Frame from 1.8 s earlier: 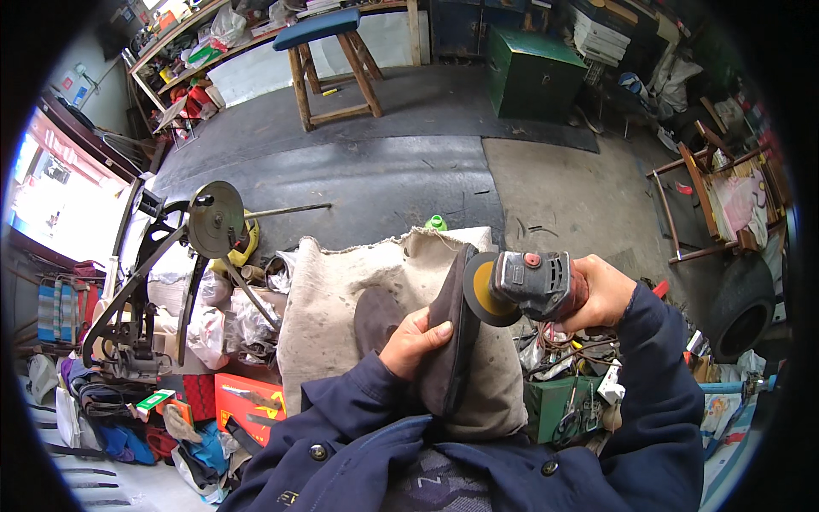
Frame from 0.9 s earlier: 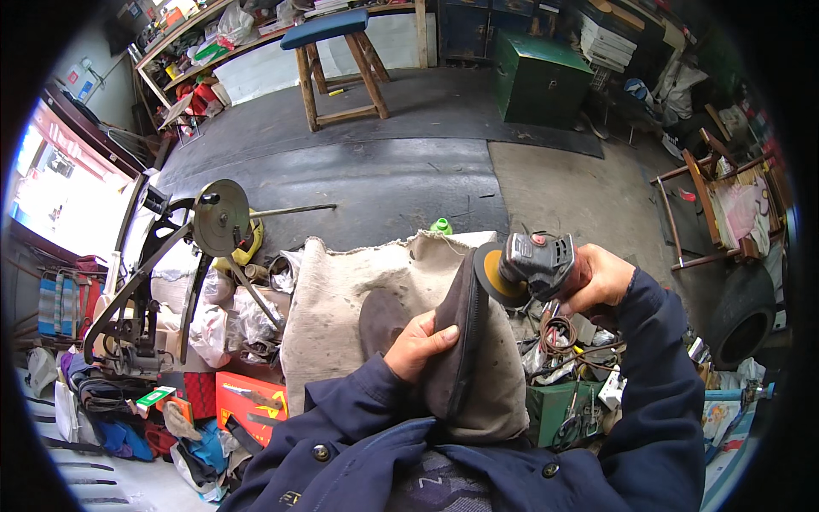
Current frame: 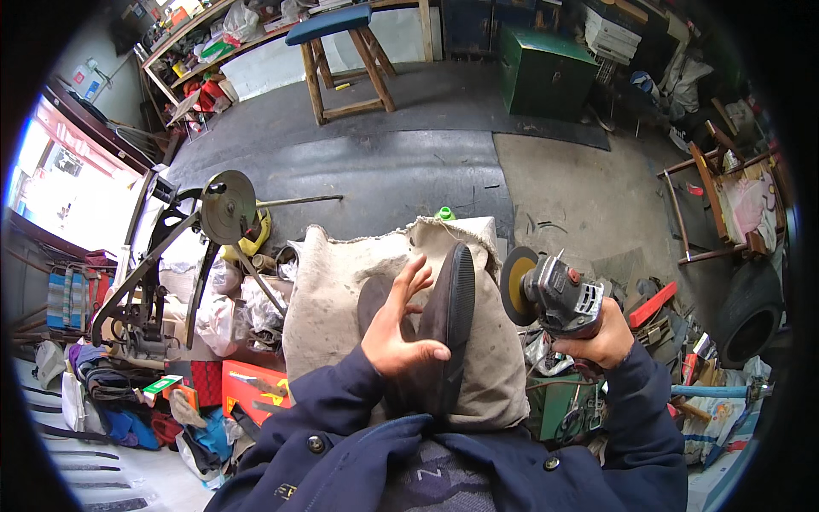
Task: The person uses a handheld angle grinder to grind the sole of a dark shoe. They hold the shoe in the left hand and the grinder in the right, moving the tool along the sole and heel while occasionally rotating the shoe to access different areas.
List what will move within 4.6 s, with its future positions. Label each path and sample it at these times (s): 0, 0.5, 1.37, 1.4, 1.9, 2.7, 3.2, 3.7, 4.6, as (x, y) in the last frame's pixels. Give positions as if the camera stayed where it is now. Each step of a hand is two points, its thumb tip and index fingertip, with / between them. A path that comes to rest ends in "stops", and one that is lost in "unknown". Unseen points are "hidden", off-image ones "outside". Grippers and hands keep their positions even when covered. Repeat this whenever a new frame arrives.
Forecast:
gray and red angle grinder: (558, 294) (533, 322) (533, 283) (532, 288) (528, 284) (531, 273) (564, 264) (598, 267) (522, 315)
dark suede shoe with black sole: (447, 329) (444, 330) (447, 328) (447, 328) (448, 330) (451, 330) (454, 334) (417, 314) (415, 325)
left hand: (450, 360)/(414, 254) (455, 374)/(437, 266) (460, 372)/(441, 272) (460, 372)/(441, 271) (459, 374)/(442, 273) (461, 376)/(445, 276) (473, 328)/(459, 258) (419, 320)/(426, 234) (425, 348)/(423, 261)
right hand: (556, 351)/(551, 311) (549, 371)/(540, 322) (550, 331)/(542, 298) (552, 338)/(541, 302) (551, 327)/(544, 300) (557, 317)/(547, 290) (567, 317)/(557, 280) (585, 326)/(584, 295) (534, 364)/(528, 308)

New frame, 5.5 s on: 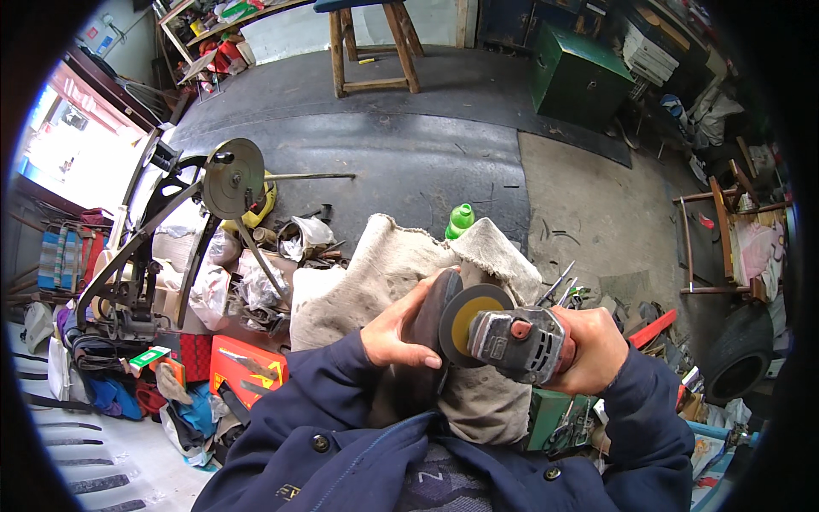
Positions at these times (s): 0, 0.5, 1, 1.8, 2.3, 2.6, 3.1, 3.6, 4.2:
gray and red angle grinder: (512, 340) (525, 312) (521, 337) (529, 329) (531, 307) (535, 322) (529, 311) (556, 320) (498, 334)
dark suede shoe with black sole: (429, 330) (433, 332) (431, 331) (434, 332) (438, 335) (438, 334) (437, 336) (427, 322) (404, 314)
left hand: (438, 369)/(450, 270) (442, 371)/(456, 272) (440, 373)/(456, 277) (442, 374)/(456, 279) (446, 377)/(460, 279) (445, 377)/(459, 279) (445, 379)/(460, 281) (434, 375)/(435, 242) (419, 352)/(418, 250)
right hand: (537, 377)/(534, 334) (541, 361)/(534, 319) (541, 381)/(535, 335) (546, 377)/(534, 335) (546, 356)/(535, 318) (548, 374)/(536, 332) (547, 362)/(530, 316) (555, 372)/(550, 328) (518, 376)/(517, 331)

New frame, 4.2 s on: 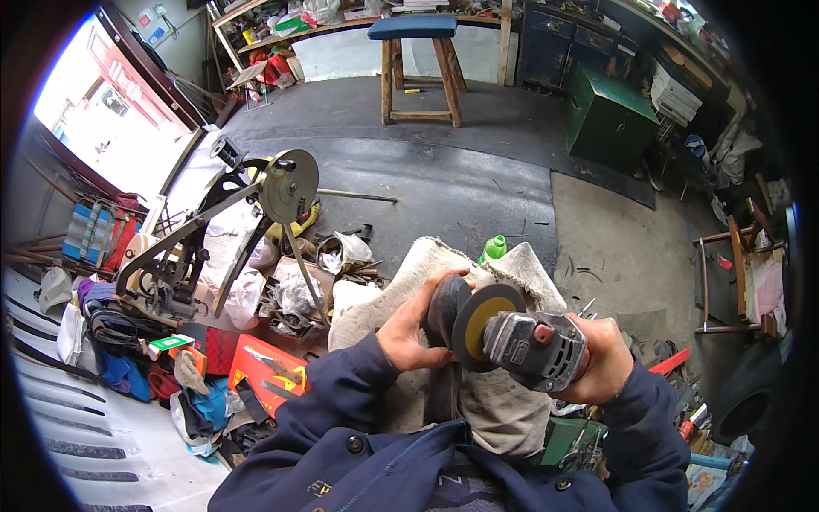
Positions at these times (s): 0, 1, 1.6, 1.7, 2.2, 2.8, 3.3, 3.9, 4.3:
gray and red angle grinder: (527, 346) (546, 319) (534, 343) (537, 338) (533, 345) (540, 331) (560, 353) (536, 358) (543, 348)
dark suede shoe with black sole: (444, 324) (451, 330) (450, 330) (451, 331) (448, 327) (452, 335) (469, 318) (463, 321) (465, 324)
left hand: (454, 360)/(462, 269) (457, 366)/(472, 279) (457, 366)/(476, 283) (459, 368)/(478, 286) (457, 367)/(468, 278) (455, 372)/(474, 290) (482, 345)/(479, 273) (483, 352)/(479, 278) (486, 362)/(484, 282)
right hand: (542, 384)/(544, 343) (556, 373)/(549, 334) (553, 388)/(545, 345) (554, 385)/(545, 345) (550, 391)/(543, 344) (554, 383)/(546, 345) (564, 400)/(560, 353) (556, 392)/(557, 356) (560, 391)/(553, 348)

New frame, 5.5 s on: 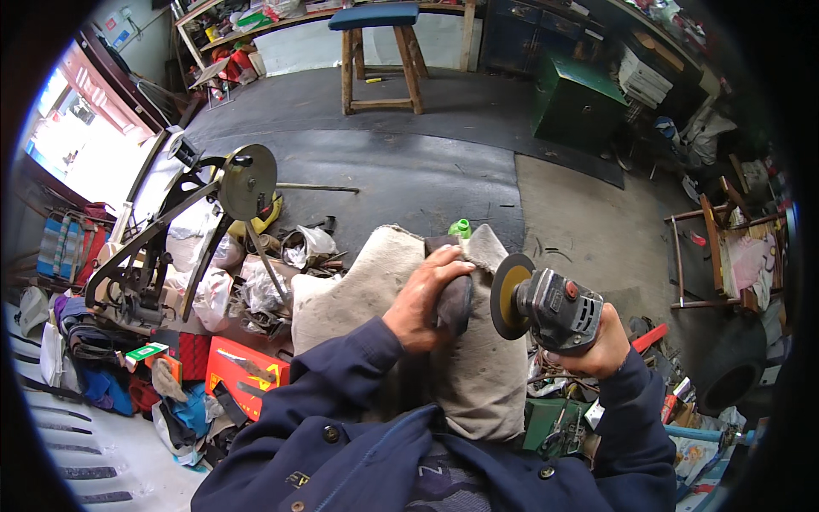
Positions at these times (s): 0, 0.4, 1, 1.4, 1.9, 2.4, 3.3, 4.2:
gray and red angle grinder: (553, 308) (553, 334) (545, 343) (550, 339) (510, 322) (509, 317) (520, 314) (512, 321)
dark suede shoe with black sole: (450, 292) (442, 294) (439, 292) (460, 270) (460, 269) (463, 268) (460, 274) (460, 267)
left hand: (452, 322)/(468, 264) (434, 317)/(449, 279) (420, 266)/(435, 264) (457, 226)/(460, 229) (460, 234)/(464, 237) stops
right hand: (550, 357)/(546, 323) (549, 379)/(545, 349) (543, 386)/(533, 349) (546, 384)/(543, 335) (531, 361)/(527, 319) (531, 357)/(526, 313) (533, 359)/(529, 325) (528, 366)/(525, 331)

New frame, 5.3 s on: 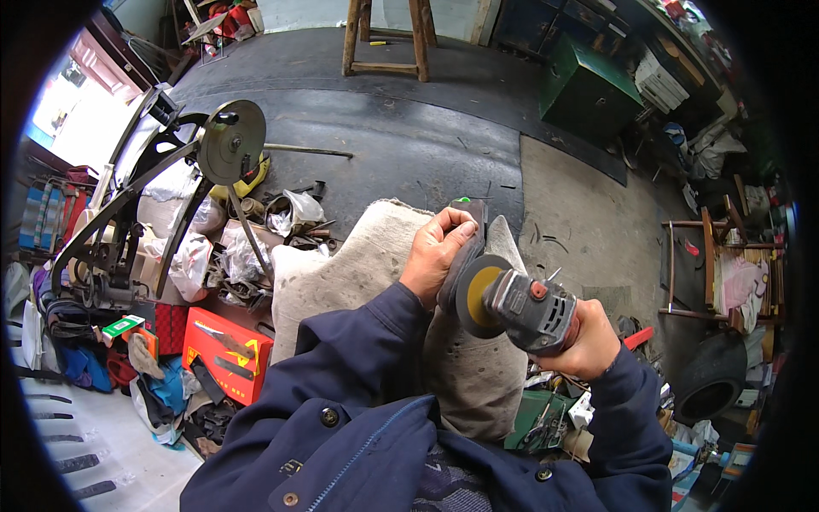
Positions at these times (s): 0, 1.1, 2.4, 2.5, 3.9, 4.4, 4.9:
gray and red angle grinder: (523, 307) (546, 305) (525, 335) (525, 333) (524, 337) (539, 311) (522, 333)
dark suede shoe with black sole: (462, 255) (466, 246) (486, 254) stops
left hand: (472, 223)/(474, 226) (464, 218)/(464, 217) (485, 237)/(491, 231) stops
right hand: (533, 360)/(531, 322) (543, 360)/(540, 324) (534, 381)/(540, 337) (535, 380)/(540, 335) (535, 381)/(542, 339) (543, 364)/(545, 328) (535, 380)/(540, 337)

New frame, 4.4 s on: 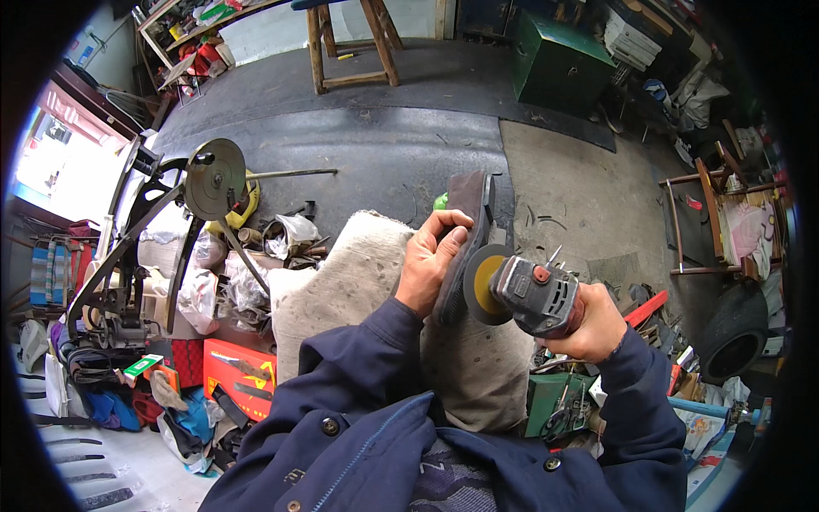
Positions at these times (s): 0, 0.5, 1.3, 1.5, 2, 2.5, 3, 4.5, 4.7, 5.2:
gray and red angle grinder: (529, 293) (515, 319) (510, 325) (514, 310) (523, 311) (508, 329) (515, 307) (521, 308) (513, 313) (528, 285)
left hand: (462, 230)/(468, 223) (463, 231)/(469, 224) (461, 231)/(467, 224) (459, 231)/(465, 224) (459, 229)/(456, 203) (456, 226)/(471, 232) stops
right hand: (540, 347)/(538, 310) (535, 365)/(534, 320) (531, 370)/(529, 321) (537, 357)/(530, 316) (534, 359)/(532, 319) (528, 373)/(529, 324) (532, 356)/(530, 314) (533, 356)/(530, 317) (534, 362)/(533, 322) (538, 336)/(538, 307)

